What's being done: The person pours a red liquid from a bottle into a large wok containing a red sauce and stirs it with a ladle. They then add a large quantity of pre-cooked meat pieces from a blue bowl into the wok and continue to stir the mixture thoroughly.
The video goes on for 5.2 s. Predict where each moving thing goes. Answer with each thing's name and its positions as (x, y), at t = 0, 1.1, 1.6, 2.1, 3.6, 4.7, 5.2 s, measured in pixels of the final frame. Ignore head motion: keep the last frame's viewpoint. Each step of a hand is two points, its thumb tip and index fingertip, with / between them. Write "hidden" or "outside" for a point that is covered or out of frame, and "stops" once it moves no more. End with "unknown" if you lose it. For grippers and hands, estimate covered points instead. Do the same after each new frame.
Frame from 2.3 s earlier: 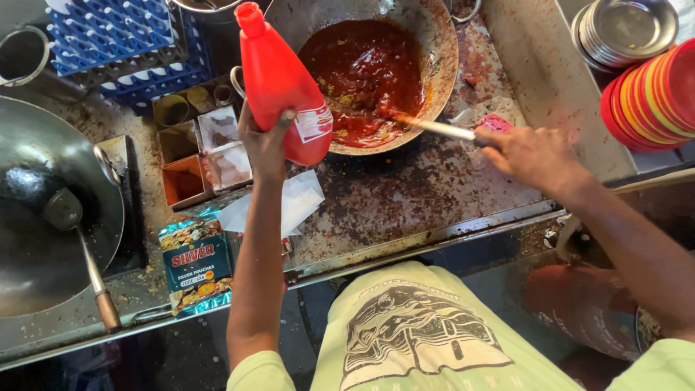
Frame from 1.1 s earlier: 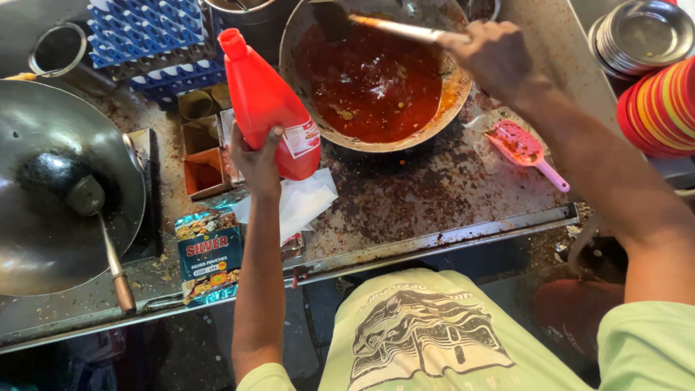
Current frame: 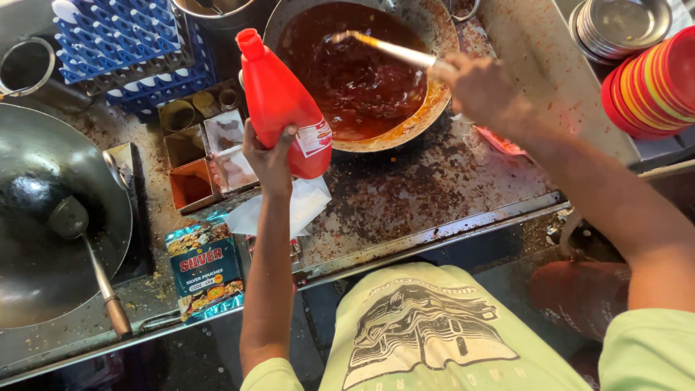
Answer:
red plastic sauce bottle: (283, 106) (287, 116) (282, 119) (300, 110) (273, 119) (272, 141) (272, 146)
long metal ladle with dark handle: (402, 53) (403, 95) (373, 49) (463, 104) (456, 106) (496, 63) (417, 117)
left hand: (292, 126)/(276, 118) (295, 137)/(276, 126) (290, 138)/(270, 124) (308, 131)/(290, 120) (279, 141)/(264, 126) (278, 160)/(260, 146) (278, 165)/(260, 152)
right hand: (453, 85)/(433, 72) (436, 121)/(437, 107) (430, 80)/(423, 64) (542, 128)/(524, 111) (538, 131)/(521, 121) (551, 86)/(545, 77) (453, 130)/(445, 119)

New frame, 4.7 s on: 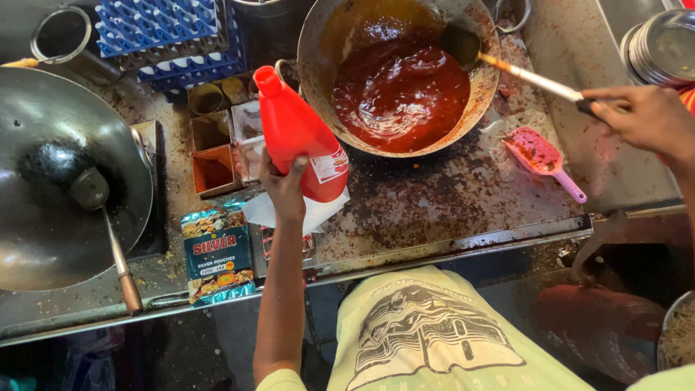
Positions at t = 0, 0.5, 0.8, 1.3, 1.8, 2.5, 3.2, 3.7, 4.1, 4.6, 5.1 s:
red plastic sauce bottle: (301, 136) (300, 141) (301, 138) (306, 139) (309, 144) (294, 145) (467, 97) hidden hidden hidden hidden
long metal ladle with dark handle: (534, 79) (446, 125) (459, 48) (487, 58) (460, 22) (531, 65) (478, 104) (443, 129) (443, 129) (443, 129) (458, 144)
left hand: (305, 155)/(287, 140) (304, 161)/(286, 146) (303, 157)/(286, 142) (308, 162)/(291, 145) (311, 162)/(295, 146) (296, 163)/(281, 148) (450, 124)/(435, 100) (550, 186)/(571, 146) (528, 191)/(514, 186) (426, 209)/(420, 205) (313, 204)/(287, 186)
right hand: (591, 110)/(586, 99) (484, 144)/(476, 131) (504, 92)/(503, 52) (548, 110)/(531, 81) (474, 81)/(486, 43) (568, 108)/(573, 85) (451, 136)/(465, 91) unknown

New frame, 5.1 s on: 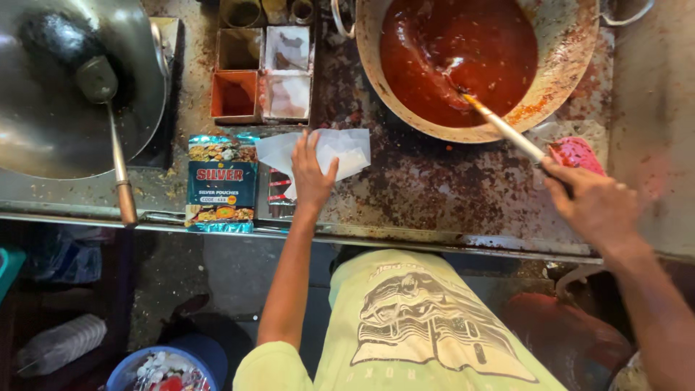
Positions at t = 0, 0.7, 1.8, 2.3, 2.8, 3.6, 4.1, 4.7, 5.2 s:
long metal ladle with dark handle: (508, 131) (534, 123) (509, 108) stops
left hand: (337, 157)/(315, 131) (376, 9)/outside (345, 179)/(341, 165) (343, 181)/(342, 170) (344, 181)/(344, 170) (389, 153)/(387, 148) (358, 52)/(356, 43) (383, 31)/(385, 28) outside
right hand: (545, 182)/(548, 163) (567, 180)/(569, 155) (344, 127)/(345, 115) (342, 134)/(343, 114) (354, 138)/(359, 127) (442, 100)/(447, 90) (351, 153)/(347, 145) (362, 153)/(364, 151) (365, 153)/(365, 147)

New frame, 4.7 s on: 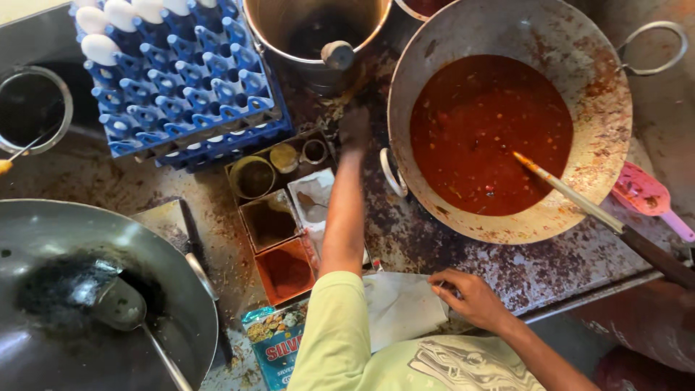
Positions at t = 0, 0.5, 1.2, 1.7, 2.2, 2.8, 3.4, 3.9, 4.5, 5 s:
long metal ladle with dark handle: (579, 200) (579, 200) (595, 186) (600, 170) (573, 223) stops
left hand: (364, 117)/(364, 112) (353, 109)/(345, 100) (490, 177)/(493, 158) (474, 243)/(492, 221) outside outside outside outside outside outside
right hand: (436, 291)/(432, 282) (447, 299)/(441, 288) (661, 255)/(658, 225) (674, 228)/(667, 203) outside outside outside outside outside outside

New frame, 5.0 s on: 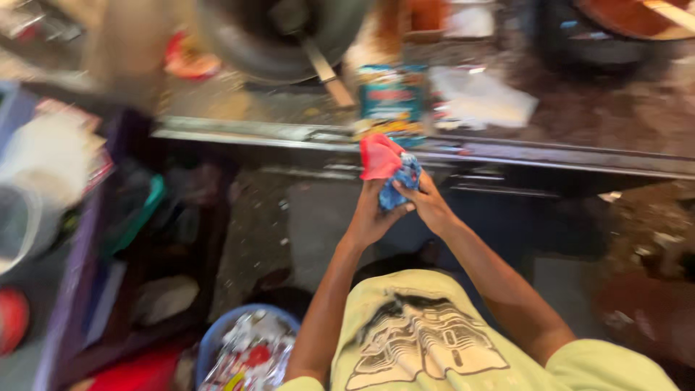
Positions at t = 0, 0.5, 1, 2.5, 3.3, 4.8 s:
long metal ladle with dark handle: (671, 13) (671, 13) outside outside (690, 76) outside
blue and pink cloth: (390, 169) (633, 102) outside outside outside outside
left hand: (408, 203)/(389, 165) (530, 161)/(561, 128) outside outside outside outside
right hand: (396, 188)/(397, 164) (522, 154)/(518, 145) outside outside outside outside

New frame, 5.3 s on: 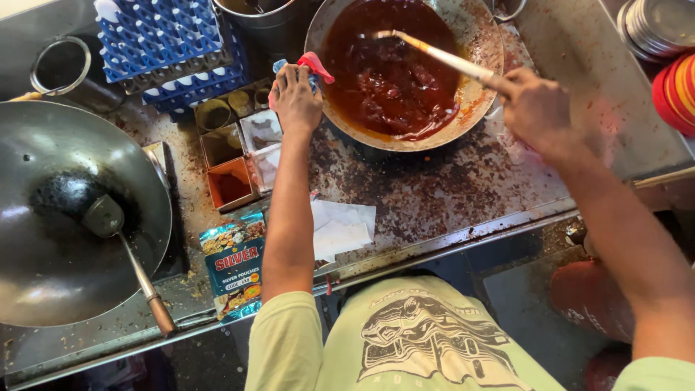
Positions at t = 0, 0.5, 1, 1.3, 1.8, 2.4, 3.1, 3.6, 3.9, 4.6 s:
long metal ladle with dark handle: (451, 60) (539, 86) (439, 115) (466, 48) (565, 83) (442, 86) (563, 93) (442, 105) (467, 34) (500, 131)
right hand: (504, 103)/(492, 87) (601, 111)/(597, 92) (477, 134)/(471, 134) (510, 85)/(512, 62) (625, 90)/(625, 76) (482, 115)/(481, 107) (623, 98)/(621, 88) (479, 130)/(478, 135) (514, 66)/(523, 47) (550, 146)/(555, 150)

